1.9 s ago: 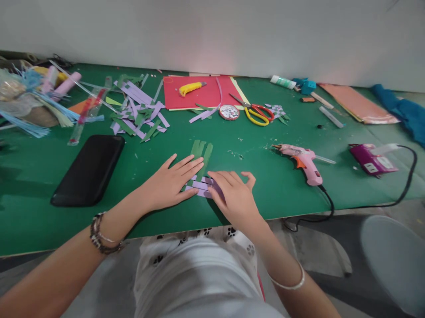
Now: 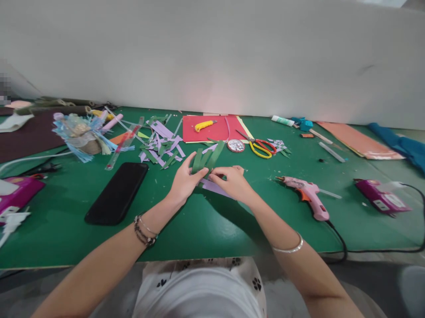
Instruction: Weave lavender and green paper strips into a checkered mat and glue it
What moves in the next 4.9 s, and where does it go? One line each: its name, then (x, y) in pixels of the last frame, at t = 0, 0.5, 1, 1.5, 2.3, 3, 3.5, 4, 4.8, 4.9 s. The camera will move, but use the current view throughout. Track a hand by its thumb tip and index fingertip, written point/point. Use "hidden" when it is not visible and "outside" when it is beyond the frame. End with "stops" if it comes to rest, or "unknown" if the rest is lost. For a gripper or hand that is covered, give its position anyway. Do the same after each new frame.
left hand: (208, 167)/(196, 152) (207, 168)/(196, 153) (209, 171)/(200, 152) (204, 168)/(195, 148) (208, 173)/(199, 150) (207, 172)/(204, 171) (207, 172)/(205, 172) (208, 174)/(202, 178) (207, 170)/(201, 175) (207, 170)/(202, 174)
right hand: (208, 174)/(211, 185) (209, 175)/(211, 186) (212, 174)/(212, 181) (212, 174)/(212, 180) (207, 181)/(209, 185) (207, 175)/(211, 179) (209, 175)/(213, 180) (217, 167)/(221, 174) (210, 171)/(212, 175) (207, 176)/(208, 179)

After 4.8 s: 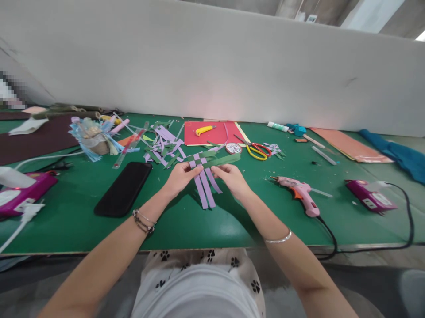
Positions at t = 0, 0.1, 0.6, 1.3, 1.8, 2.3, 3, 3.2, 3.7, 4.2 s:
left hand: (206, 167)/(201, 172) (206, 166)/(202, 171) (207, 170)/(201, 176) (215, 175)/(211, 175) (214, 173)/(209, 174) (209, 167)/(205, 174) (212, 171)/(208, 175) (212, 171)/(208, 175) (208, 170)/(207, 173) (209, 167)/(204, 174)
right hand: (209, 168)/(211, 172) (206, 172)/(208, 176) (204, 175)/(206, 178) (213, 163)/(218, 169) (215, 160)/(220, 168) (211, 168)/(213, 170) (216, 163)/(219, 170) stops

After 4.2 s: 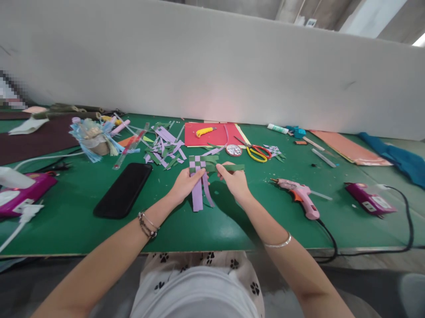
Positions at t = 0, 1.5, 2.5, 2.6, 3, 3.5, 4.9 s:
lavender and green woven paper mat: (199, 170) (196, 173) (196, 177) (195, 176) (198, 179) (199, 175) (200, 176)
left hand: (209, 169)/(205, 176) (198, 170)/(197, 176) (198, 177)/(194, 181) (198, 177)/(194, 181) (202, 178)/(196, 182) stops
right hand: (217, 164)/(219, 173) (229, 162)/(225, 167) (226, 168)/(221, 176) (226, 168)/(220, 175) (241, 146)/(240, 143) (282, 141)/(282, 141) (294, 150)/(296, 149)

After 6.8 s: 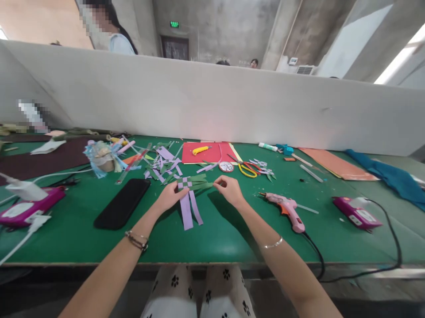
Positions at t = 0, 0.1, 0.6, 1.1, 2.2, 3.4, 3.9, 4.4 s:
lavender and green woven paper mat: (188, 190) (187, 190) (190, 197) (195, 205) stops
short green paper strip: (207, 186) (206, 186) (208, 187) (203, 195) (203, 193) (208, 190) (205, 192) (202, 191)
left hand: (189, 189)/(184, 190) (190, 189)/(186, 189) (195, 193)/(192, 194) (194, 190)/(192, 191) (196, 193)/(192, 194) (188, 187)/(187, 194) (196, 180)/(194, 185) (199, 196)/(197, 194)
right hand: (212, 184)/(212, 187) (212, 184)/(212, 188) (201, 191)/(200, 180) (198, 200)/(199, 198) (200, 196)/(197, 186) (216, 181)/(209, 181) (210, 185)/(213, 194) (211, 183)/(210, 191)

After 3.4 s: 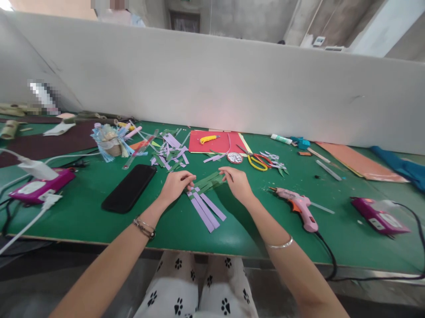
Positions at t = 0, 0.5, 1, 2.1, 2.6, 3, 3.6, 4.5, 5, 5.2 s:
lavender and green woven paper mat: (198, 194) (198, 194) (200, 196) (201, 196) (203, 195) (204, 199) (204, 197) (210, 196) (209, 194) (207, 193)
left hand: (195, 176)/(194, 184) (203, 170)/(201, 175) (206, 187)/(204, 185) (206, 180)/(209, 179) (206, 183)/(210, 173) (210, 192)/(209, 189) (211, 191)/(211, 191) (210, 191)/(209, 194) (211, 190)/(210, 192) (210, 188)/(209, 190)
right hand: (225, 172)/(217, 171) (217, 176)/(221, 185) (219, 174)/(218, 182) (219, 185)/(218, 187) (223, 176)/(219, 180) (215, 177)/(213, 183) (230, 166)/(223, 170) (222, 177)/(214, 183) (226, 173)/(221, 185) (226, 175)/(223, 178)

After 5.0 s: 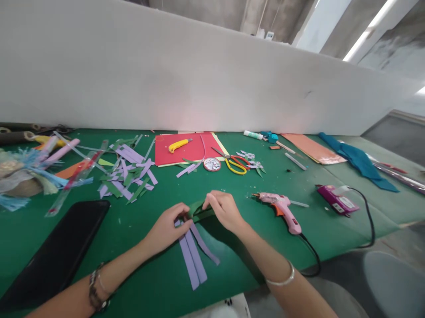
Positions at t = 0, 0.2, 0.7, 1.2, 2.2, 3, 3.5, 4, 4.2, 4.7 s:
lavender and green woven paper mat: (189, 227) (186, 227) (181, 228) (175, 227) (173, 223) (177, 225) stops
pink hot glue gun: (280, 204) (280, 204) (280, 204) (280, 205) hidden (213, 193) (211, 194) (213, 193) (215, 192) (224, 189)
short green paper strip: (196, 208) (193, 203) (175, 213) (168, 215) (160, 207) (169, 221) stops
left hand: (191, 220)/(189, 222) (189, 219)/(188, 220) (176, 216)/(179, 223) (175, 210)/(177, 221) (165, 212)/(171, 224) (165, 221)/(165, 223) (163, 222)/(169, 222) stops
right hand: (206, 194)/(202, 209) (206, 197)/(202, 200) (237, 202)/(237, 211) (289, 208)/(289, 216) unknown

